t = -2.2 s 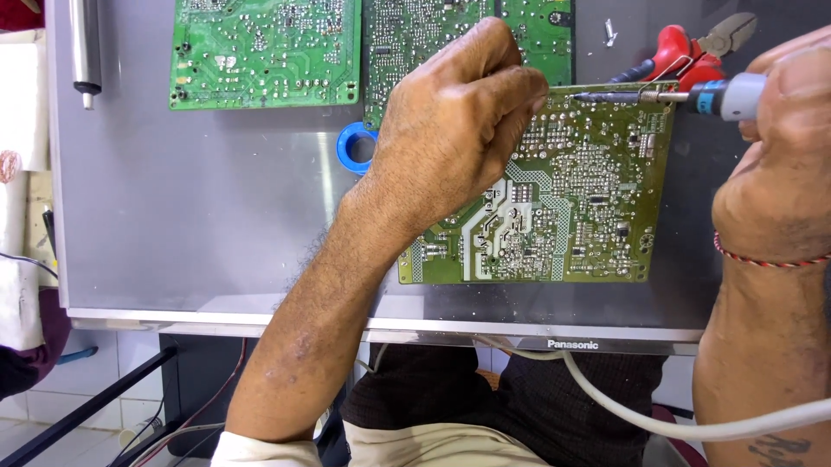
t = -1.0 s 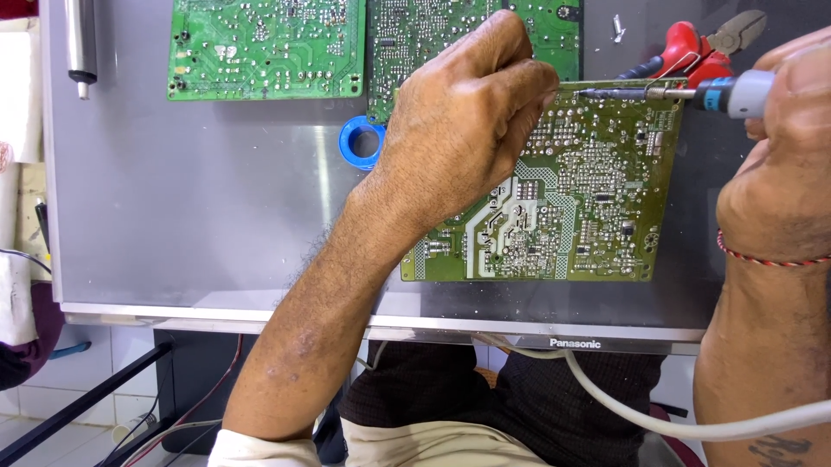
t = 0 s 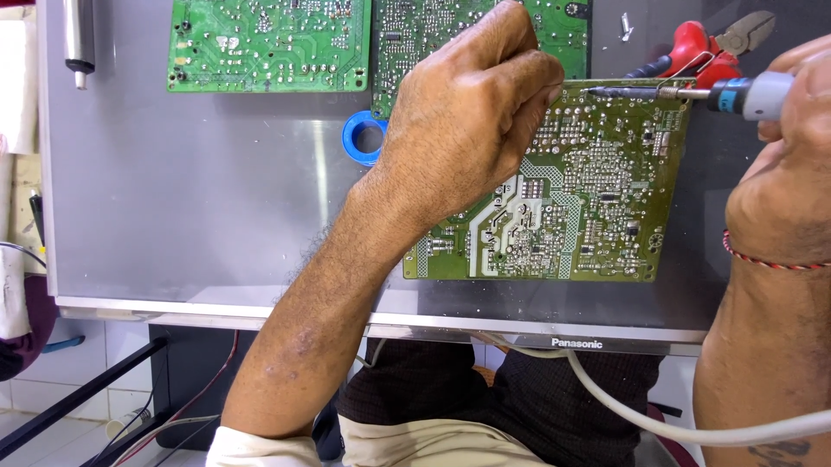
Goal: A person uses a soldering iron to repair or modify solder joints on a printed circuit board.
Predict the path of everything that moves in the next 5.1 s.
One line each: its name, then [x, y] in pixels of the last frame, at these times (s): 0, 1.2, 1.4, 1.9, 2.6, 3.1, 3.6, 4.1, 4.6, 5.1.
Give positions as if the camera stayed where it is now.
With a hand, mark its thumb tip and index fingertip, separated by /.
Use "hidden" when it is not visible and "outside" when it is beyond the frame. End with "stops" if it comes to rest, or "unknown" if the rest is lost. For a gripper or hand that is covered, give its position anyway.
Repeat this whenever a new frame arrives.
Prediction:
soldering iron with grey-blue handle: [735, 96] [733, 95] [735, 94] [740, 94] [749, 96] [749, 95] [751, 95] [746, 97] [753, 99] [752, 103]
left hand: [553, 76]/[547, 87] [546, 79]/[546, 88] [550, 78]/[545, 85] [554, 80]/[540, 98] [548, 78]/[529, 100] [546, 85]/[528, 97] [536, 91]/[529, 108] [542, 91]/[525, 112] [537, 86]/[534, 102] [535, 98]/[538, 102]
right hand: [813, 74]/[768, 88] [808, 74]/[763, 90] [814, 67]/[770, 86] [815, 71]/[774, 94] outside/[786, 98] [826, 64]/[779, 90] [830, 66]/[789, 92] [822, 68]/[784, 99] outside/[796, 97] outside/[791, 110]

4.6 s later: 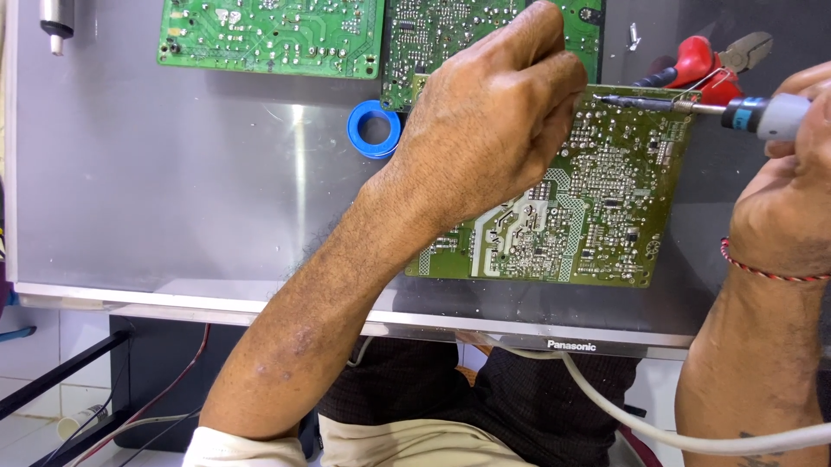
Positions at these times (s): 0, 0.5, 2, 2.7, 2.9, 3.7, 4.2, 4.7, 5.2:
soldering iron with grey-blue handle: [749, 115] [752, 119] [739, 120] [742, 120] [743, 120] [735, 118] [725, 118] stops
thin solder wire: [588, 95] [592, 99] [592, 102] [591, 102] [592, 102] [577, 96] [573, 102] stops
left hand: [560, 86]/[555, 102] [557, 98]/[560, 102] [565, 98]/[556, 111] [564, 96]/[552, 113] [561, 95]/[559, 111] [534, 98]/[543, 104] [536, 101]/[543, 105] [533, 100]/[542, 107] [555, 94]/[550, 107]
right hand: [826, 94]/[789, 116] outside/[786, 129] [818, 96]/[777, 128] [819, 97]/[778, 127] [817, 99]/[777, 129] [812, 96]/[771, 122] [804, 96]/[762, 116] stops

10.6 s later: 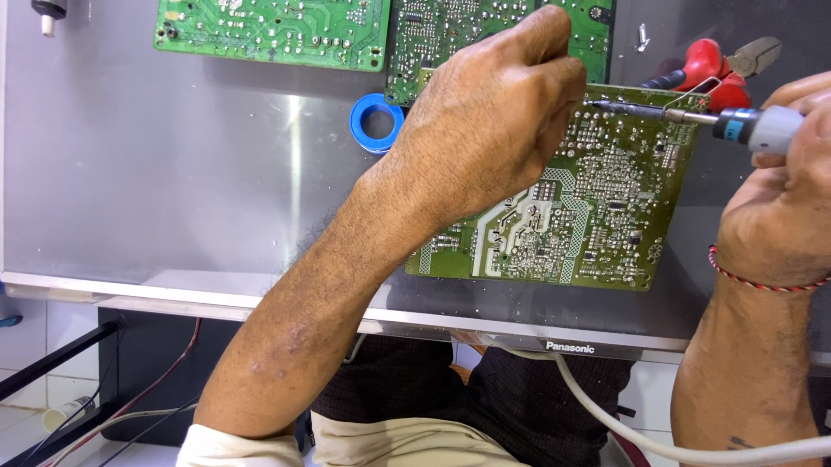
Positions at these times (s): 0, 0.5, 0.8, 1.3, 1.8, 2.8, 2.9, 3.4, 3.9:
left hand: [568, 85]/[547, 113] [572, 73]/[539, 101] [568, 71]/[534, 101] [561, 78]/[549, 90] [555, 83]/[541, 99] stops

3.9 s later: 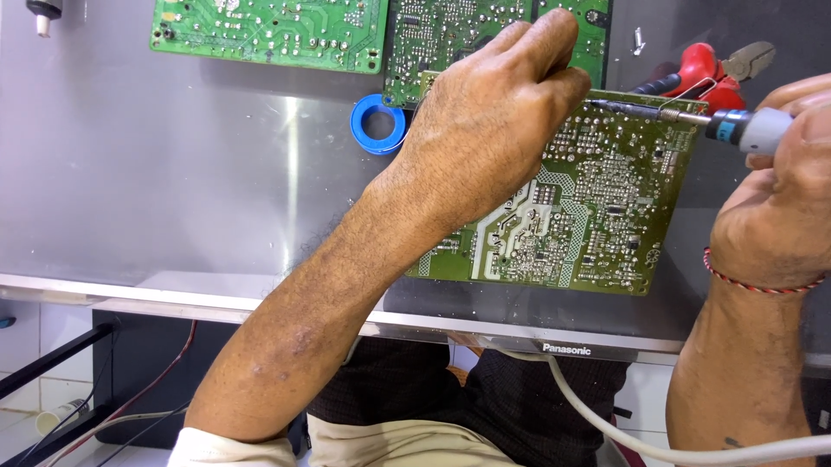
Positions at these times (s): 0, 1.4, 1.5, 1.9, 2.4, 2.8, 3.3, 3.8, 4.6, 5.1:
thin solder wire: [587, 100] hidden hidden hidden [567, 89] [571, 94] [574, 95] [574, 95] [563, 81] [545, 88]
left hand: [558, 94]/[544, 105] [540, 29]/[551, 29] [541, 38]/[547, 49] [532, 37]/[541, 44] [550, 65]/[549, 74] [552, 73]/[550, 86] [554, 66]/[545, 85] [556, 68]/[548, 87] [533, 60]/[545, 65] [494, 84]/[509, 95]
right hand: [810, 110]/[778, 129] [808, 109]/[775, 130] [811, 109]/[776, 128] [824, 109]/[782, 129] [811, 114]/[780, 135] [812, 115]/[780, 130] [816, 106]/[778, 136] [815, 110]/[777, 142] [828, 116]/[797, 128] [791, 111]/[763, 126]

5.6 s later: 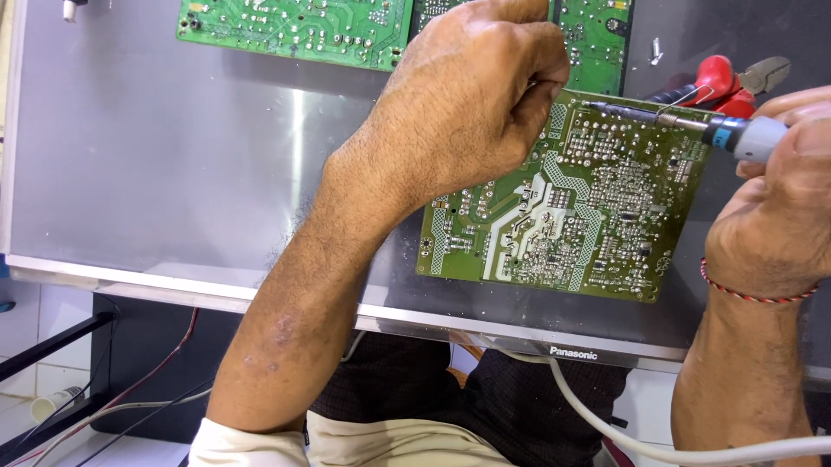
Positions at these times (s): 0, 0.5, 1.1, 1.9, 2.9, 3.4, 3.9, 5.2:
left hand: [520, 85]/[533, 99] [528, 83]/[539, 99] [527, 85]/[538, 105] [528, 86]/[537, 97] [528, 85]/[537, 101] [529, 85]/[537, 100] [522, 108]/[540, 122] [514, 98]/[524, 108]

